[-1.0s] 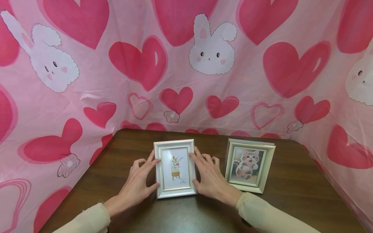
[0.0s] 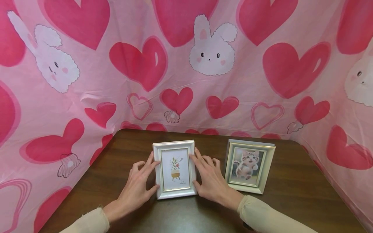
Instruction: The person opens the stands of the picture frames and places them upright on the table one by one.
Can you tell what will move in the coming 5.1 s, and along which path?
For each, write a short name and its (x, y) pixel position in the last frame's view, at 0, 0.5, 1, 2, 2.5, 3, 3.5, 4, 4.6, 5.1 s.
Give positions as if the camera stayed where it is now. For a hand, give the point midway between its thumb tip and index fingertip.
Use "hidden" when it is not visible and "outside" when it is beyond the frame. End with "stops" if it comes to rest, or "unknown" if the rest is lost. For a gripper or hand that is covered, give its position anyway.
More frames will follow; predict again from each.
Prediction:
left hand: (159, 177) (158, 178) (158, 178) (152, 170) (153, 165) (153, 166) (153, 168) (152, 170) stops

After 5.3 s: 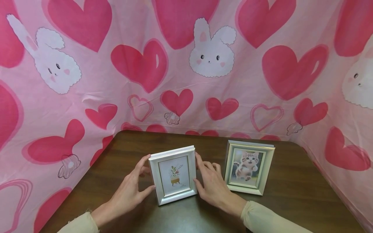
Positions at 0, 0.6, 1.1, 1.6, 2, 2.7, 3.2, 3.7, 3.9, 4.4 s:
left hand: (152, 174) (151, 176) (152, 179) (151, 183) (152, 187) (157, 193) (155, 193) (152, 174) (162, 174) (170, 179)

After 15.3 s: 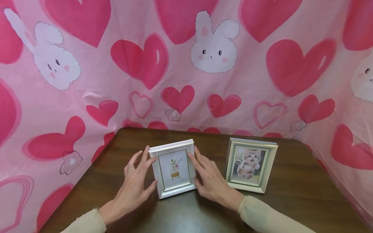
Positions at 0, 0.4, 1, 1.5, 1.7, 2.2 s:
left hand: (155, 173) (156, 171) (157, 167) (158, 163) stops

